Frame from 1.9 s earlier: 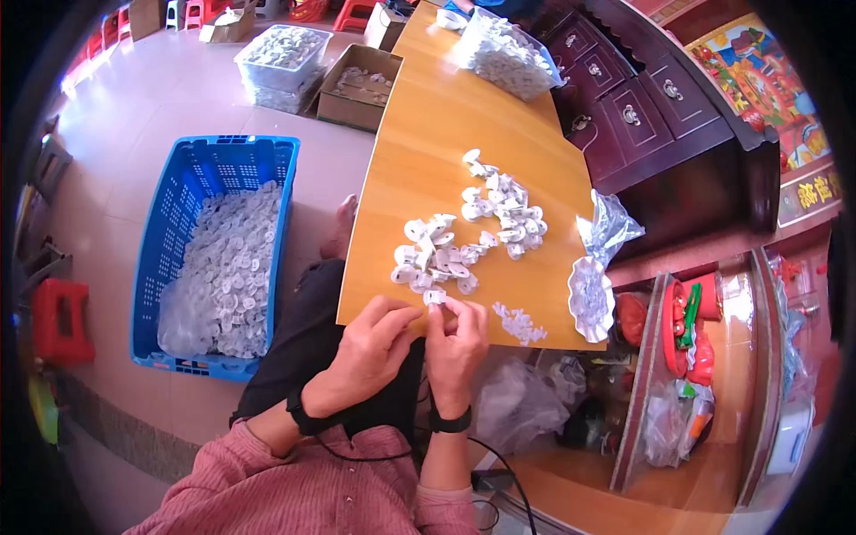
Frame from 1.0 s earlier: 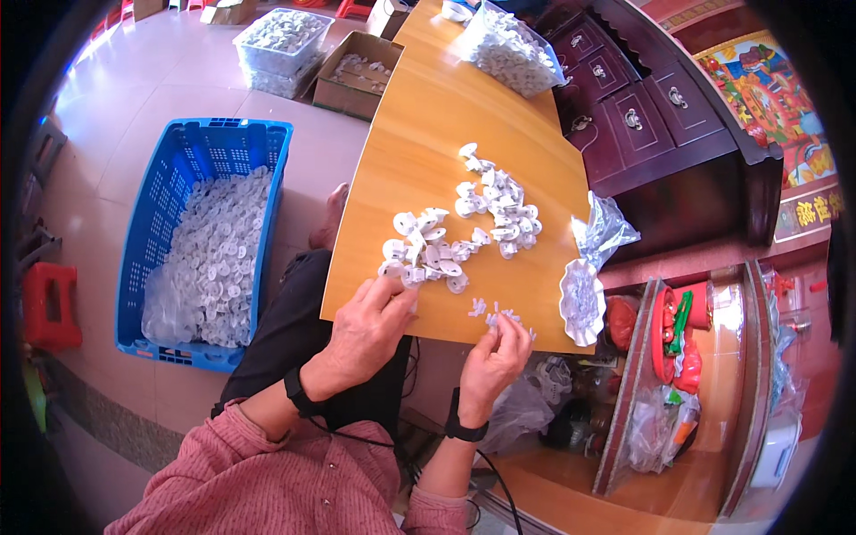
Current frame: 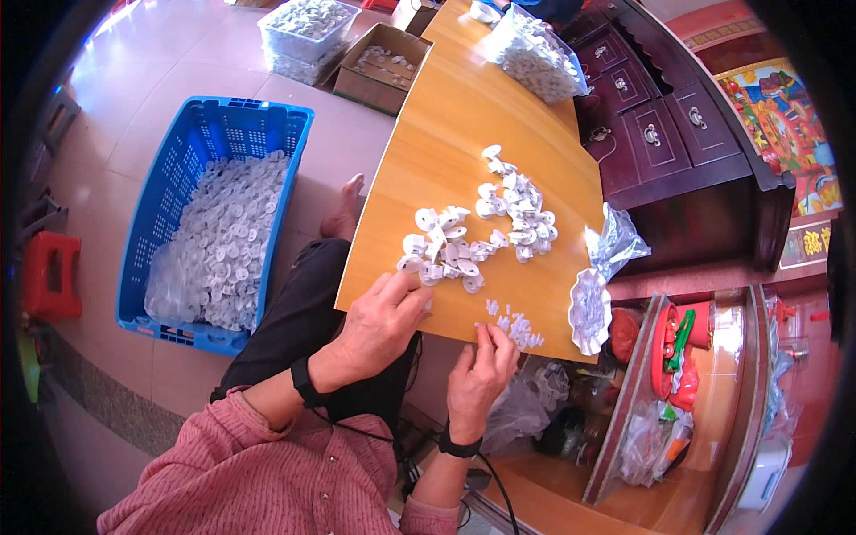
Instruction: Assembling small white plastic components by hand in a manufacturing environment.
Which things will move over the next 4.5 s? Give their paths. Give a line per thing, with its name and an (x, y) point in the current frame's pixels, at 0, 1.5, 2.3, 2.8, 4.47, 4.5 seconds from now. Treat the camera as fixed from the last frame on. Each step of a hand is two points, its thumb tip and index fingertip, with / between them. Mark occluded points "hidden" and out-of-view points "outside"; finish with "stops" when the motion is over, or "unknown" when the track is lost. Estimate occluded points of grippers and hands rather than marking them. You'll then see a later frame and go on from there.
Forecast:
white round plastic component: (427, 306) (424, 337) (421, 346) (425, 348) (408, 338) (402, 333)
tiny white plastic pin: hidden (486, 334) (434, 346) (431, 346) hidden hidden
left hand: (424, 311)/(429, 294) (413, 342)/(425, 331) (404, 338)/(429, 326) (413, 343)/(435, 332) (397, 332)/(417, 323) (393, 329)/(413, 319)
right hand: (472, 349)/(484, 324) (488, 339)/(494, 333) (435, 354)/(446, 340) (433, 354)/(444, 339) (420, 343)/(422, 350) (419, 342)/(420, 348)

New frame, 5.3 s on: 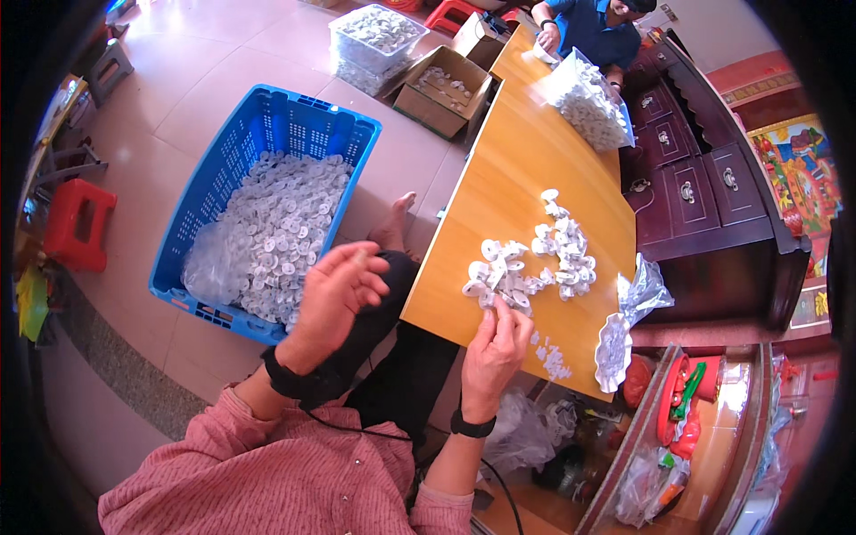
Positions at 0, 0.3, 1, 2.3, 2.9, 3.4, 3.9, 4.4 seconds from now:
white round plastic component: (490, 302) (487, 321) (455, 365) (459, 364) (464, 363) (462, 363) (460, 367) (455, 357)
tiny white plastic pin: hidden hidden (520, 347) (498, 366) (472, 369) (467, 370) hidden hidden
left hand: (356, 253)/(373, 248) (431, 325)/(442, 312) (458, 361)/(463, 355) (450, 358)/(467, 347) (452, 369)/(470, 345) (451, 373)/(469, 347) (451, 383)/(469, 355) (447, 369)/(464, 343)
right hand: (494, 316)/(501, 301) (491, 331)/(495, 327) (518, 372)/(528, 350) (500, 369)/(498, 367) (474, 374)/(478, 365) (467, 374)/(480, 365) (464, 377)/(479, 365) (474, 369)/(473, 371)

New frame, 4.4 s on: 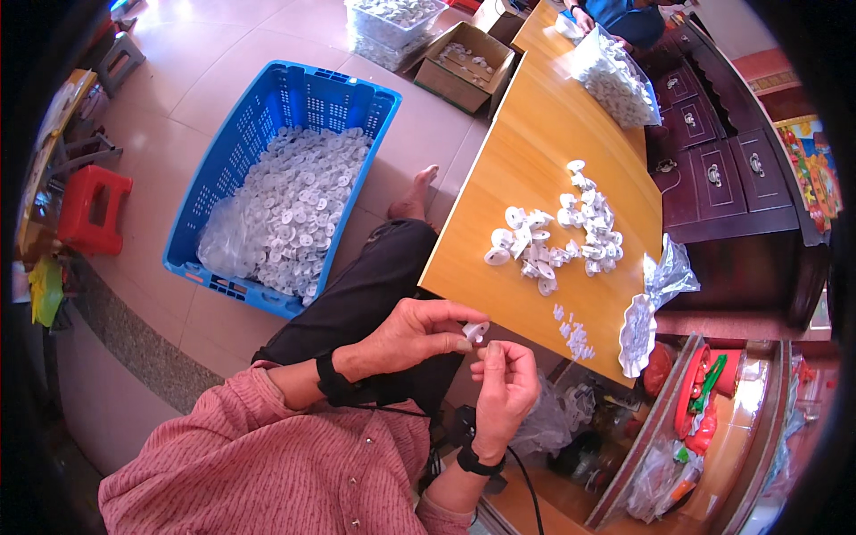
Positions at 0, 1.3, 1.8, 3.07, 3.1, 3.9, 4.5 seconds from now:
white round plastic component: (475, 330) (472, 334) (475, 332) (473, 330) (473, 330) (461, 303) hidden
left hand: (466, 343)/(485, 316) (462, 344)/(482, 319) (465, 344)/(483, 318) (461, 342)/(481, 315) (461, 342)/(480, 315) (454, 315)/(468, 286) (309, 212)/(300, 195)
right hand: (495, 344)/(494, 346) (481, 341)/(477, 348) (482, 342)/(477, 347) (483, 339)/(475, 343) (482, 339)/(475, 343) (487, 374)/(484, 370) outside

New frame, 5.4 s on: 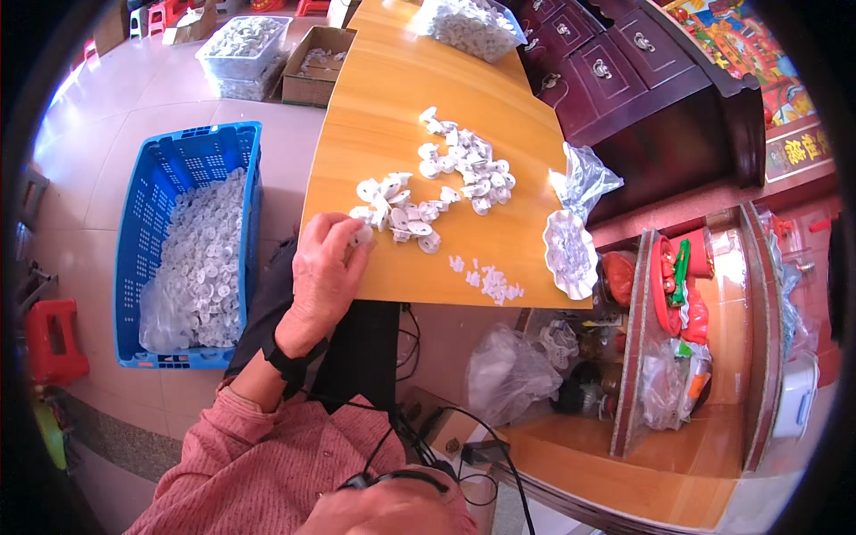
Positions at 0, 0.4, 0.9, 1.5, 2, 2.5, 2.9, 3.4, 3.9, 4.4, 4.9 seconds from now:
white round plastic component: (361, 234) (366, 246) (361, 248) (392, 326) (392, 329) (397, 330) (399, 332) (399, 331) (396, 329) (394, 334) (392, 338)
tiny white plastic pin: hidden hidden hidden (452, 299) (456, 316) (446, 304) (449, 295) (436, 309) (418, 326) (408, 337) hidden
left hand: (362, 245)/(358, 226) (361, 250)/(358, 243) (358, 253)/(352, 246) (386, 329)/(392, 312) (387, 332)/(397, 315) (389, 337)/(401, 313) (392, 338)/(403, 316) (392, 339)/(405, 315) (392, 342)/(401, 318) (396, 354)/(396, 327) (394, 361)/(394, 331)
right hand: outside (466, 306)/(470, 287) (468, 304)/(469, 294) (450, 310)/(456, 300) (458, 320)/(457, 317) (449, 310)/(448, 309) (455, 303)/(457, 297) (462, 306)/(465, 306) (424, 333)/(428, 334) (411, 342)/(419, 346) (409, 347)/(415, 349)

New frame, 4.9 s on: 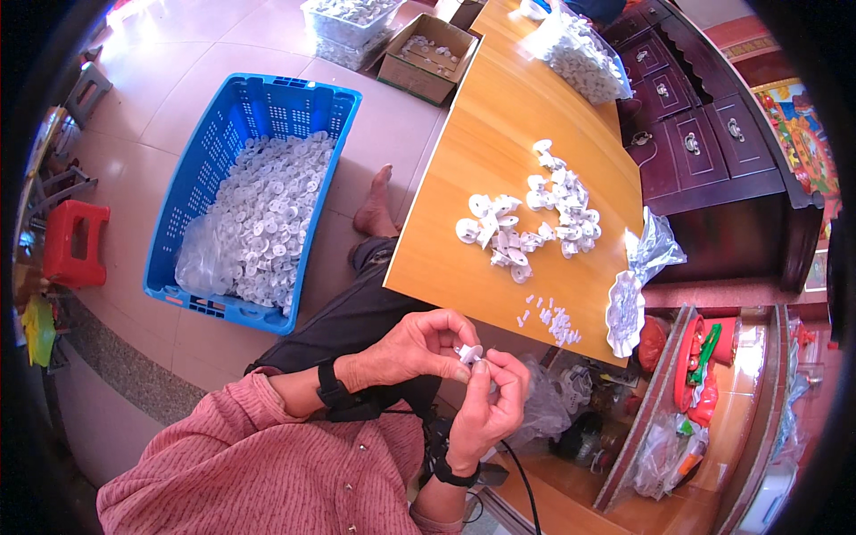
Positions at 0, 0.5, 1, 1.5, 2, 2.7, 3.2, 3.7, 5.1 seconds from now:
white round plastic component: (471, 354) (469, 359) (465, 355) (463, 354) (440, 329) hidden hidden hidden hidden
white round plastic component: hidden hidden hidden hidden hidden (506, 257) (476, 300) (450, 329) (468, 342)
left hand: (464, 376)/(471, 347) (463, 381)/(471, 351) (460, 380)/(470, 349) (456, 378)/(466, 348) (439, 354)/(443, 322) (274, 224)/(266, 219) (432, 300)/(441, 277) (451, 329)/(465, 313) (455, 337)/(480, 318)
right hand: (479, 365)/(484, 369) (477, 366)/(479, 370) (477, 366)/(478, 364) (476, 363)/(476, 366) (471, 349)/(470, 349) (504, 274)/(513, 257) (481, 317)/(489, 314) (513, 344)/(520, 334) (495, 361)/(491, 360)

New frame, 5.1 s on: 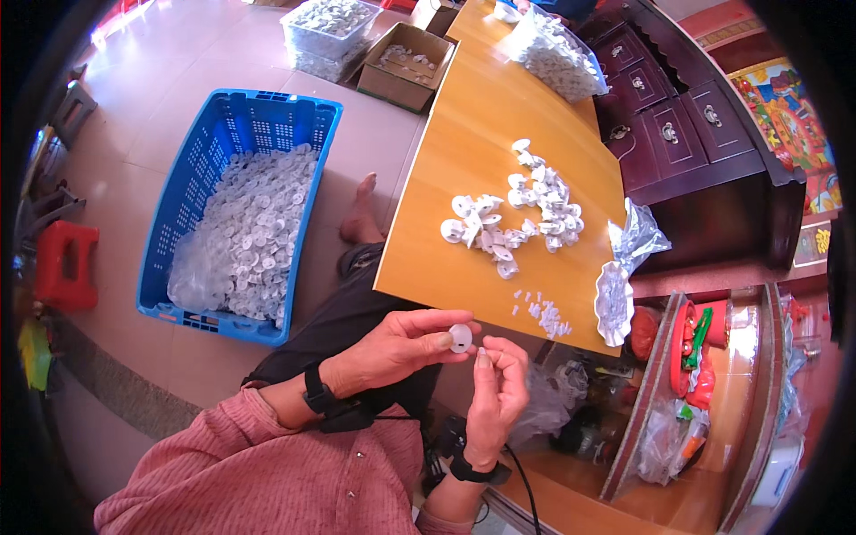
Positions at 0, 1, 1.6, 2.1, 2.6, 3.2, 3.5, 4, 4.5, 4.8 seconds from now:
white round plastic component: (460, 338) (455, 341) (453, 347) (456, 345) (443, 347) (443, 339) (444, 341) (436, 338) (355, 254) hidden
left hand: (447, 335)/(470, 314) (446, 349)/(469, 324) (447, 357)/(468, 332) (443, 353)/(467, 330) (440, 366)/(463, 339) (439, 354)/(457, 330) unknown
right hand: (488, 356)/(484, 355) (463, 354)/(471, 356) (459, 360)/(470, 360) unknown

